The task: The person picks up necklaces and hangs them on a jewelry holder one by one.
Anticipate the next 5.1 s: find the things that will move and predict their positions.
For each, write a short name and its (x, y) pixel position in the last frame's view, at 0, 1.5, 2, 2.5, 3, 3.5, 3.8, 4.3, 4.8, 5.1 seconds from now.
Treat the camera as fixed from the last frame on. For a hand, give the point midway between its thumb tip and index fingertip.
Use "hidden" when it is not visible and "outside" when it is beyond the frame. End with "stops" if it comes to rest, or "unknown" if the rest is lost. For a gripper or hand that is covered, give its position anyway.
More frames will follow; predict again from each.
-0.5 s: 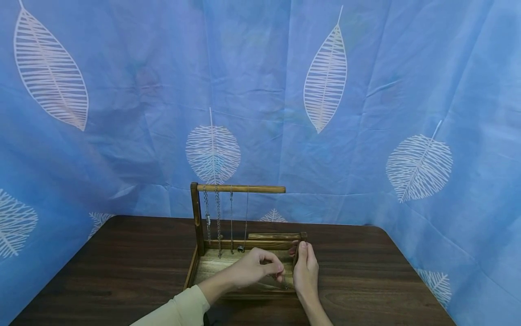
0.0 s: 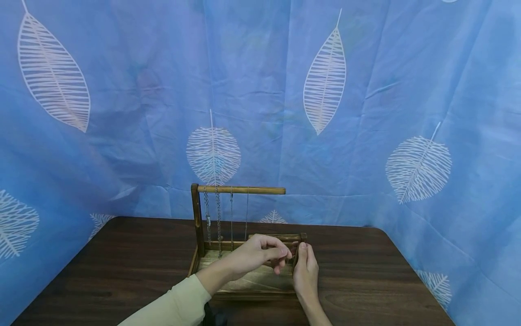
thin silver chain necklace: (287, 273) (285, 235) (271, 238) (244, 237) (228, 235) (228, 228) (233, 223) (241, 222) (259, 223) (271, 222)
left hand: (295, 255) (298, 212) (289, 216) (263, 215) (246, 210) (246, 201) (250, 196) (259, 197) (275, 198) (287, 199)

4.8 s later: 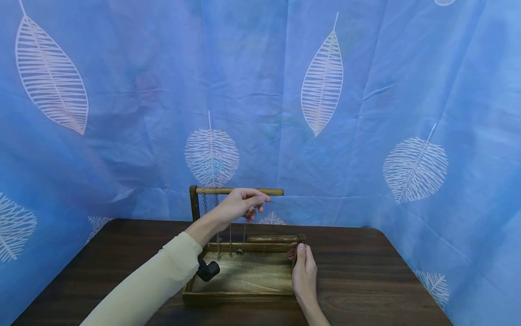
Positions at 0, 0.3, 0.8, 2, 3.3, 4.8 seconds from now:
thin silver chain necklace: (257, 224) (270, 223) (282, 221) (271, 216) (263, 221) (263, 221)
left hand: (274, 199) (286, 200) (299, 197) (289, 189) (276, 215) (288, 298)

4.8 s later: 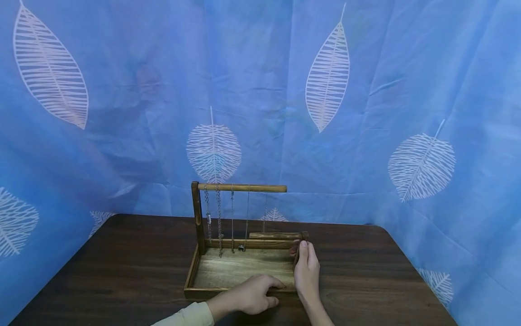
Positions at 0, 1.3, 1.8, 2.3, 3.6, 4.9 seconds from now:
thin gold pendant necklace: hidden hidden hidden hidden (266, 292) (269, 277)
left hand: (290, 296) (274, 296) (272, 300) (274, 296) (272, 294) (283, 254)

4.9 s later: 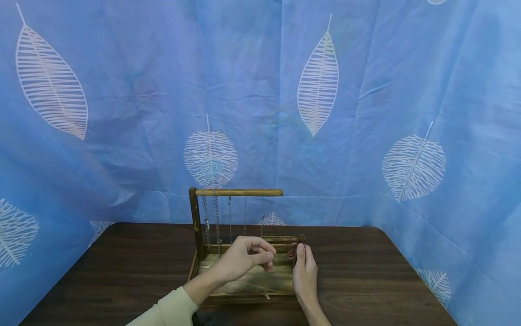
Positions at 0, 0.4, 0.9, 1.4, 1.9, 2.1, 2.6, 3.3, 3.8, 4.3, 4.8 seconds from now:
thin gold pendant necklace: (266, 279) (266, 268) (265, 247) (256, 247) (245, 245) (238, 242) (224, 237) (226, 231) (238, 227) (257, 225) (273, 222)
left hand: (280, 256) (281, 246) (280, 232) (275, 227) (267, 222) (259, 220) (244, 212) (243, 203) (255, 202) (275, 203) (289, 201)

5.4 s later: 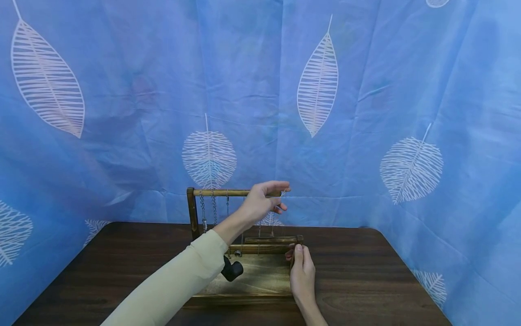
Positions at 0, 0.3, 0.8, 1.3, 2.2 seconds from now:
left hand: (293, 191) (289, 187) (285, 188) (288, 204) (285, 227)

